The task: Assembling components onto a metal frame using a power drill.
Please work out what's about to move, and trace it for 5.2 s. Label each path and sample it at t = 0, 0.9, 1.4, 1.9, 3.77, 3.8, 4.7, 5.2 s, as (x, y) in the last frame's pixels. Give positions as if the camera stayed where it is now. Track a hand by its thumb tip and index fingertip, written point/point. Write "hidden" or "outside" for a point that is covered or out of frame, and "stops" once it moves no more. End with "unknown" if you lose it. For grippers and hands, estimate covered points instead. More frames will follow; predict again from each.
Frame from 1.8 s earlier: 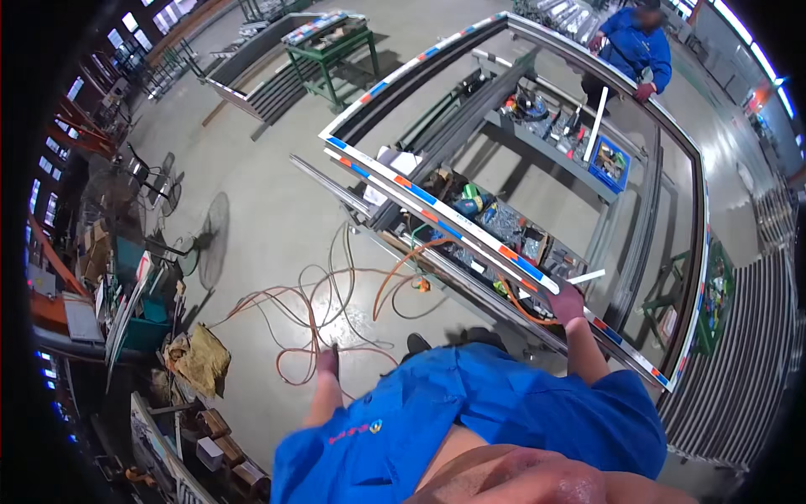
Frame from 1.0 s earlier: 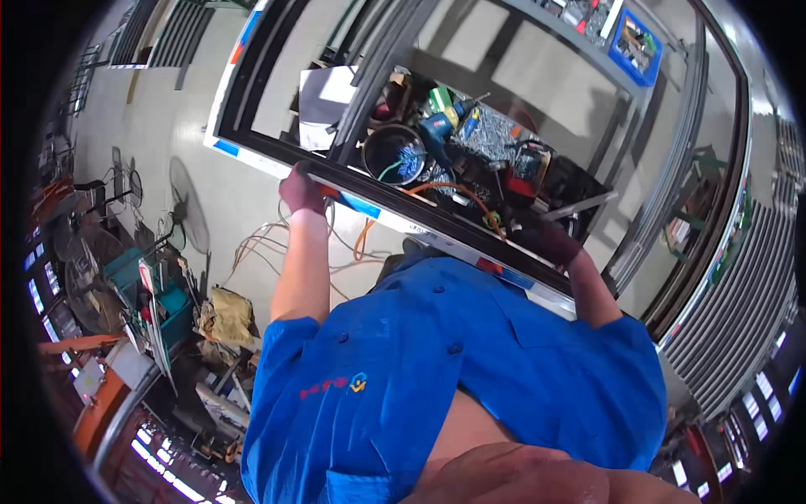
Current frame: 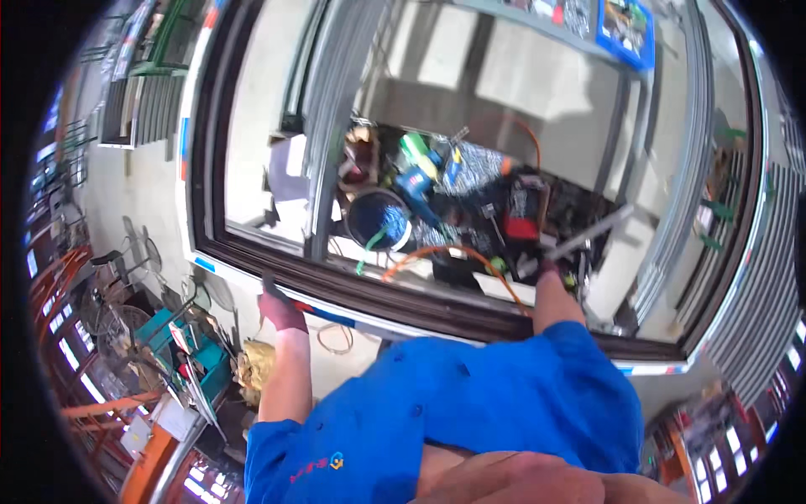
short silver metal strip: (588, 234) (400, 188) (367, 240) (372, 239) (437, 303) (436, 303) hidden hidden
left hand: (267, 272)/(274, 270) (249, 285)/(222, 278) (284, 280)/(283, 262) (283, 277)/(280, 256) (410, 321)/(400, 310) (409, 316)/(398, 310) (404, 317)/(398, 314) (409, 313)/(402, 305)
right hand: (538, 259)/(537, 259) (444, 275)/(454, 255) (376, 295)/(391, 276) (368, 288)/(386, 280) (524, 287)/(516, 279) (526, 281)/(518, 276) (489, 260)/(492, 256) (486, 223)/(487, 229)

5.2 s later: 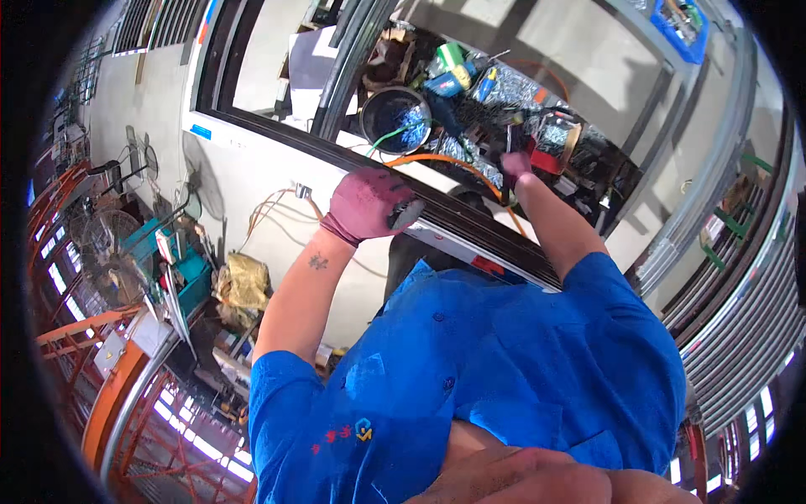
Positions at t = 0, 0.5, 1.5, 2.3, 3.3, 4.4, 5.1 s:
mallet with metal shaft: (510, 145) (494, 146) (437, 213) (497, 196) (486, 198) (470, 193) (464, 183)
small aluminium profile block: hidden hidden (349, 264) (403, 190) stops
left hand: (414, 208)/(407, 197) (453, 219)/(477, 170) (336, 255)/(349, 243) (403, 193)/(410, 176) (400, 208)/(411, 187) (396, 207)/(408, 182) (389, 208)/(409, 179)
right hand: (498, 154)/(498, 162) (481, 192)/(474, 180) (459, 233)/(448, 212) (514, 273)/(517, 246) (513, 268)/(515, 244) (506, 258)/(508, 234) (499, 241)/(494, 220)

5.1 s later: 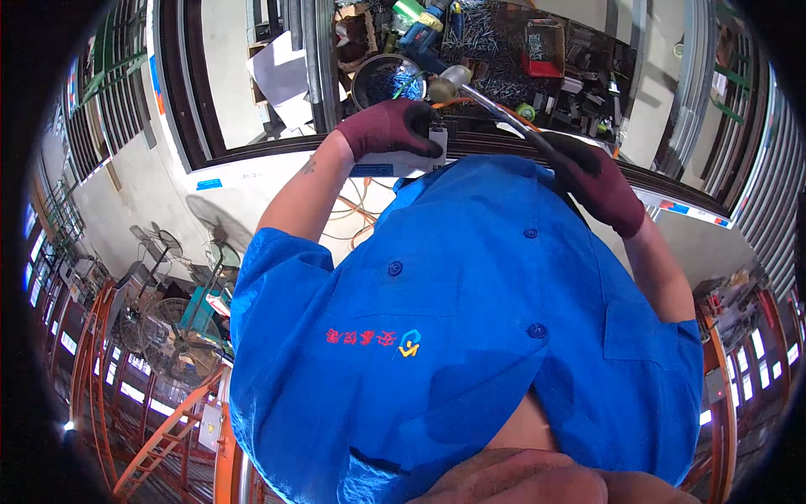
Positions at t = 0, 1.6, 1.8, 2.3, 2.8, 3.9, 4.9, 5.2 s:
mallet with metal shaft: (496, 111) (520, 82) (515, 69) hidden hidden hidden hidden hidden
small aluminium profile block: (437, 140) (484, 70) hidden hidden hidden hidden hidden hidden
blue power drill: (422, 35) (422, 35) (422, 35) (420, 39) (429, 41) (467, 7) (475, 54) (472, 55)
left hand: (430, 156)/(437, 124) (486, 87)/(481, 67) (467, 64)/(449, 43) (434, 52)/(410, 34) (442, 54)/(418, 46) (335, 138)/(328, 138) (326, 168)/(315, 149) (326, 171)/(312, 151)
right hand: (550, 156)/(536, 138) (528, 106)/(527, 95) (561, 131)/(572, 107) (549, 164)/(556, 154) (514, 124)/(530, 88) outside/(471, 1) (497, 35)/(471, 28) (496, 38)/(467, 34)

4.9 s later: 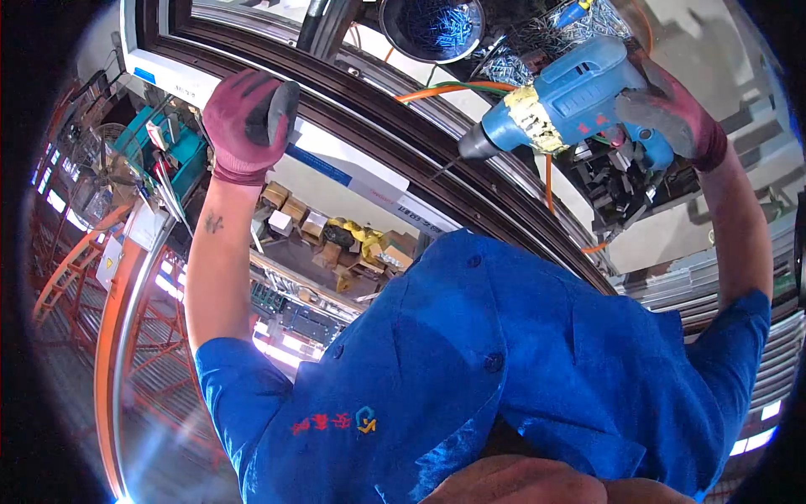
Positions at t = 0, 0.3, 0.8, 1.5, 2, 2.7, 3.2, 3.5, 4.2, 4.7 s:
blue power drill: (573, 97) (569, 97) (563, 91) (555, 84) (547, 89) (558, 81) (560, 91) (548, 90) (530, 109) (663, 1)
left hand: (282, 109)/(279, 79) (281, 112)/(275, 79) (280, 111)/(273, 82) (284, 108)/(277, 78) (292, 99)/(283, 77) (292, 104)/(284, 79) (294, 102)/(286, 76) (301, 93)/(290, 73) stops
right hand: (620, 107)/(595, 57) (615, 110)/(584, 61) (607, 99)/(583, 57) (610, 101)/(576, 50) (591, 85)/(582, 45) (626, 83)/(582, 16) (637, 104)/(590, 38) (608, 101)/(589, 7) (590, 121)/(558, 57) (723, 55)/(685, 21)

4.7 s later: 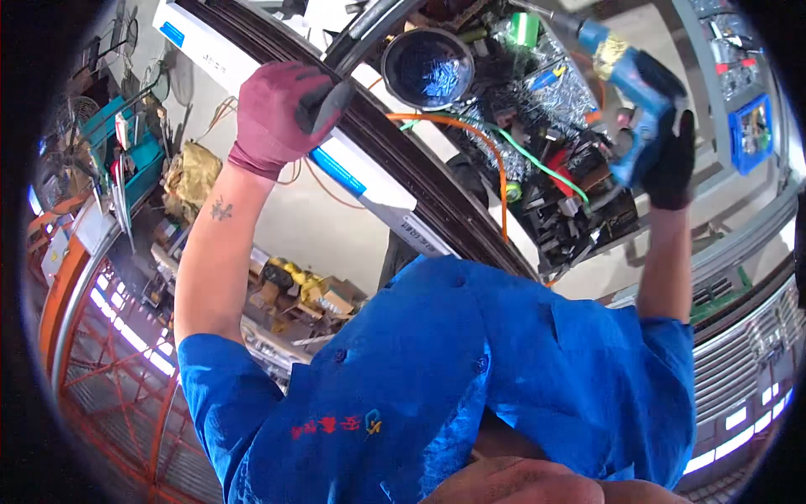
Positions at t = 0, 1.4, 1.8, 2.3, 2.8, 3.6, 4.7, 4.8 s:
blue power drill: (632, 76) (548, 59) stops
left hand: (329, 103)/(328, 81) (369, 100)/(351, 94) (369, 99)/(348, 90) (369, 102)/(352, 94) (368, 102)/(352, 95) (373, 108)/(354, 96) (373, 102)/(355, 91) (374, 101)/(356, 93)
right hand: (673, 114)/(645, 90) (555, 277)/(561, 268) (554, 271)/(561, 266) (559, 272)/(564, 269) (567, 267)/(565, 264) (566, 274)/(564, 270) stops

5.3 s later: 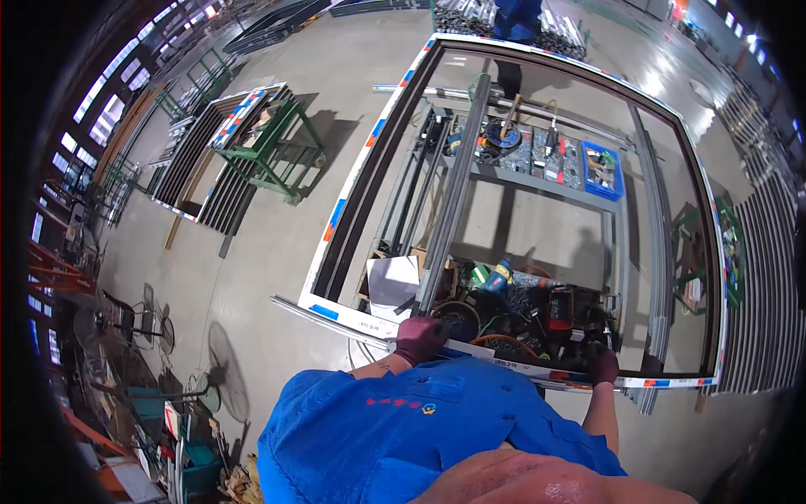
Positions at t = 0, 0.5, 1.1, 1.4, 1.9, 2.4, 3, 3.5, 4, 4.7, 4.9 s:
long aluminium bar with printed white film: hidden hidden (423, 56) (423, 56) (484, 147) (514, 174) (527, 184) (545, 183) (548, 179) (552, 189) (548, 190)
left hand: (449, 330)/(437, 334) (450, 326)/(437, 331) (436, 308)/(432, 300) (408, 276)/(420, 272) (434, 238)/(453, 253) (460, 286)/(461, 281) (475, 323)/(480, 324) (496, 326)/(496, 319) (481, 281)/(478, 267) (510, 348)/(516, 340) (509, 343)/(511, 327)
right hand: (592, 345)/(595, 348) (586, 337)/(589, 339) (489, 267)/(492, 253) (470, 244)/(453, 248) (480, 236)/(462, 245) (492, 291)/(480, 298) (516, 305)/(513, 299) (536, 298)/(525, 282) (544, 289)/(531, 276) (521, 306)/(513, 302) (513, 310)/(512, 301)

